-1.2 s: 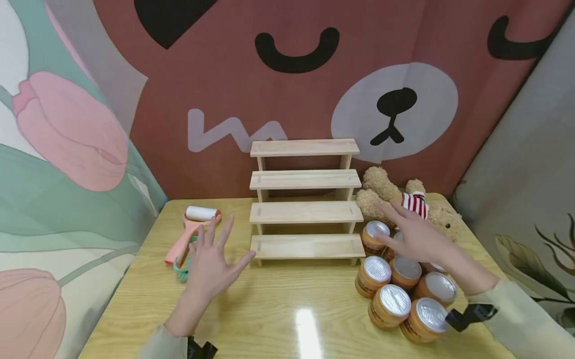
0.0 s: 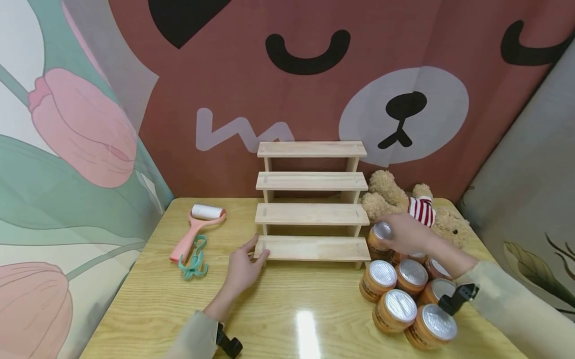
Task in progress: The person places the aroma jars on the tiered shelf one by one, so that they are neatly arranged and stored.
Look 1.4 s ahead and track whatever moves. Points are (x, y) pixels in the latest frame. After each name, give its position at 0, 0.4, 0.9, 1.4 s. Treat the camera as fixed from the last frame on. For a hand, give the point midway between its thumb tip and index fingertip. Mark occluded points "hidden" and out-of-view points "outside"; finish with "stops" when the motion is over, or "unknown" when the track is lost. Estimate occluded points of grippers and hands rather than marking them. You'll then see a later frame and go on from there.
orange aroma jar: (381, 238) (392, 219) (389, 179) (362, 155)
right hand: (378, 232) (389, 210) (388, 169) (362, 139)

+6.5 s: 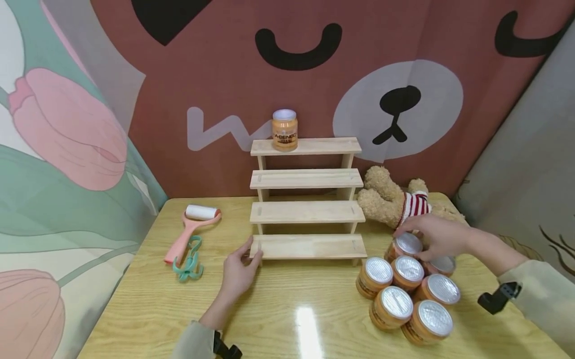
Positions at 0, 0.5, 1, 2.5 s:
orange aroma jar: (405, 247) (404, 231) (393, 199) (332, 128)
right hand: (406, 247) (406, 226) (397, 189) (334, 114)

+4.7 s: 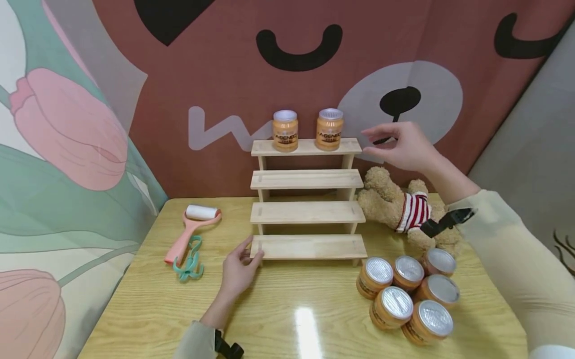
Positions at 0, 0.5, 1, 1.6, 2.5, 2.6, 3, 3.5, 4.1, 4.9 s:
orange aroma jar: (375, 278) (375, 278) (375, 278) (375, 278) (370, 273) (370, 269) (365, 250) (340, 211) (311, 180) (288, 167)
right hand: (366, 142) (383, 188) (376, 233) (373, 269) (369, 271) (367, 267) (364, 245) (342, 204) (310, 170) (285, 158)

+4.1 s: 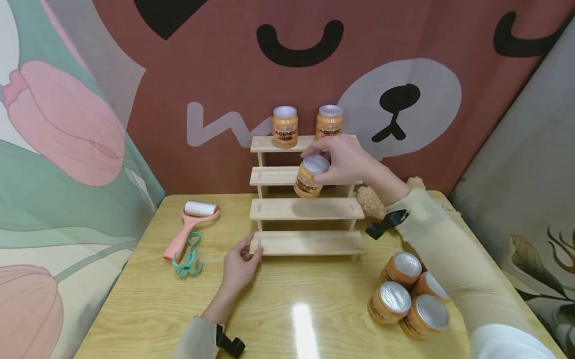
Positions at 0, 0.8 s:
orange aroma jar: (312, 177) (288, 164)
right hand: (311, 167) (285, 155)

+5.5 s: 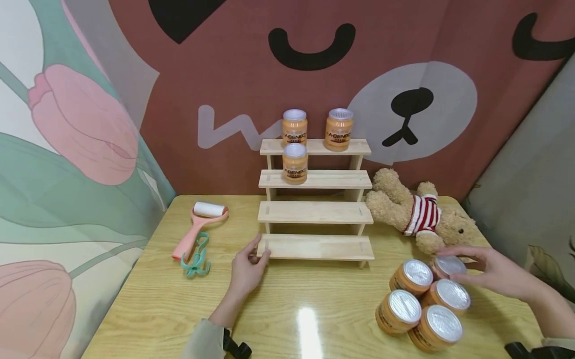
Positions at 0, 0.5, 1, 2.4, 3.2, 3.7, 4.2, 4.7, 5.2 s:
orange aroma jar: (447, 268) (446, 267) (445, 259) (379, 182) (347, 166) (341, 165) stops
right hand: (446, 266) (449, 269) (450, 258) (384, 173) (347, 152) stops

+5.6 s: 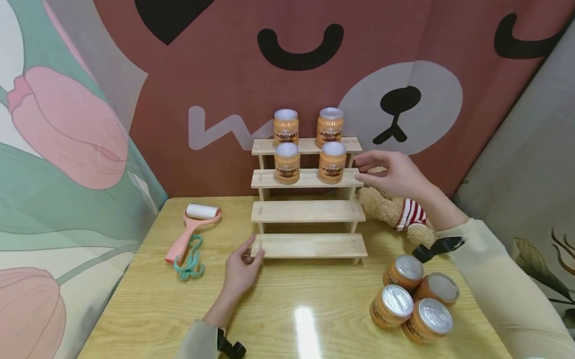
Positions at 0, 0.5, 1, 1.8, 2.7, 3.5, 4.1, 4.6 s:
orange aroma jar: (404, 273) (404, 273) (404, 273) (402, 270) (364, 222) (312, 200) (289, 198) (287, 199)
right hand: (358, 169) (387, 218) (402, 263) (406, 265) (369, 215) (313, 193) (288, 192) (286, 193)

